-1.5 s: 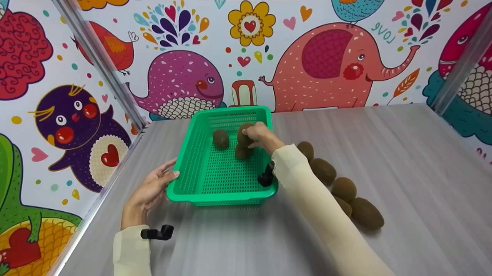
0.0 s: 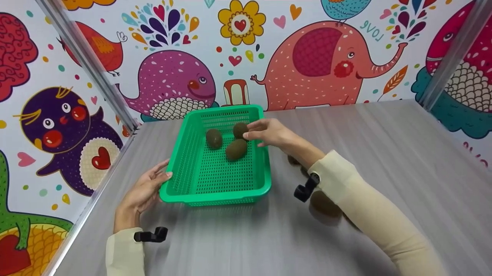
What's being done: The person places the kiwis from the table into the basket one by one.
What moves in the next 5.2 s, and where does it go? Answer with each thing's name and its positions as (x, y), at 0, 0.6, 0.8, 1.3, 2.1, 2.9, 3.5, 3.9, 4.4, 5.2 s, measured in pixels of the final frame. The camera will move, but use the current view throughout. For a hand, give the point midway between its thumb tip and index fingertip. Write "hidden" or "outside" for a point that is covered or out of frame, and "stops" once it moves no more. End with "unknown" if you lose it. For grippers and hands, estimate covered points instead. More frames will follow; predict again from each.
brown kiwi: (293, 159) (293, 159) (293, 159) (293, 159) (293, 159) (296, 153) (296, 153) (294, 148) (291, 142) (275, 128)
right hand: (245, 135) (267, 131) (274, 131) (291, 133) (299, 134) (298, 145) (300, 149) unknown

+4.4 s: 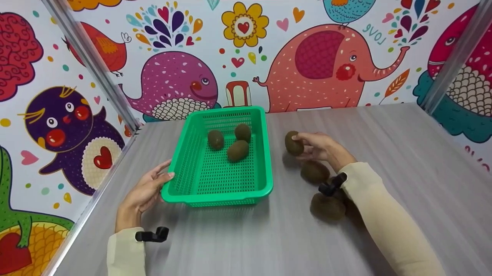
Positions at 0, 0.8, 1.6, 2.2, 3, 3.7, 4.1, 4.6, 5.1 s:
brown kiwi: (294, 143) (279, 129) (233, 186) stops
right hand: (294, 141) (285, 124) (254, 125) (265, 129) (294, 142) (308, 156) (310, 162) (311, 170) (311, 169)

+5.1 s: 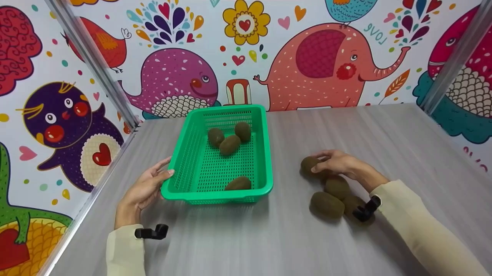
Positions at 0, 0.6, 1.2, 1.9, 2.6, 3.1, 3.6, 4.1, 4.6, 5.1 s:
brown kiwi: (313, 167) (308, 156) (295, 144) (279, 138) (251, 139) (234, 151) (225, 167) (218, 173) (227, 169) (227, 169)
right hand: (310, 168) (308, 157) (296, 145) (280, 137) (252, 136) (233, 148) (220, 170) (216, 171) (218, 172) (229, 165)

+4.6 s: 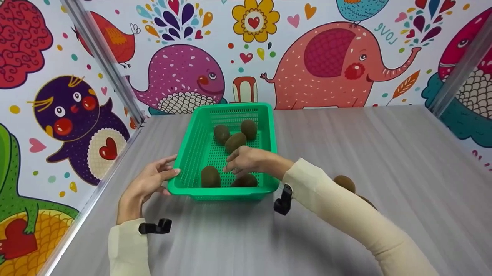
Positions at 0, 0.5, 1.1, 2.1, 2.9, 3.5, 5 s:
brown kiwi: (344, 185) (344, 185) (344, 185) (344, 185) (344, 185) (345, 187) (342, 166)
right hand: (224, 169) (236, 162) (270, 158) (323, 161) (345, 170) (339, 177) (337, 165)

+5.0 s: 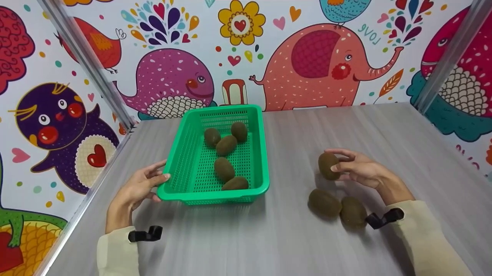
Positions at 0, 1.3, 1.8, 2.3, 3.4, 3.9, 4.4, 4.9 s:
brown kiwi: (329, 166) (313, 155) (298, 150) (287, 149) (241, 155) (228, 161) (219, 163) (215, 170)
right hand: (326, 164) (314, 154) (299, 148) (288, 147) (241, 153) (227, 160) (216, 162) (211, 169)

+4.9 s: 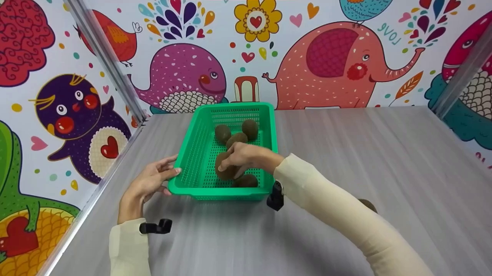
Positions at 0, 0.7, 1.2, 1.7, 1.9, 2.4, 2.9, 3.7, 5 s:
brown kiwi: (225, 166) (217, 183) stops
brown kiwi: (337, 208) (337, 208) (337, 208) (337, 208) (337, 208) (337, 208) (337, 208) (340, 205) (327, 181)
right hand: (221, 165) (232, 161) (256, 159) (276, 158) (285, 161) (305, 172) (316, 184) (328, 198) (320, 178)

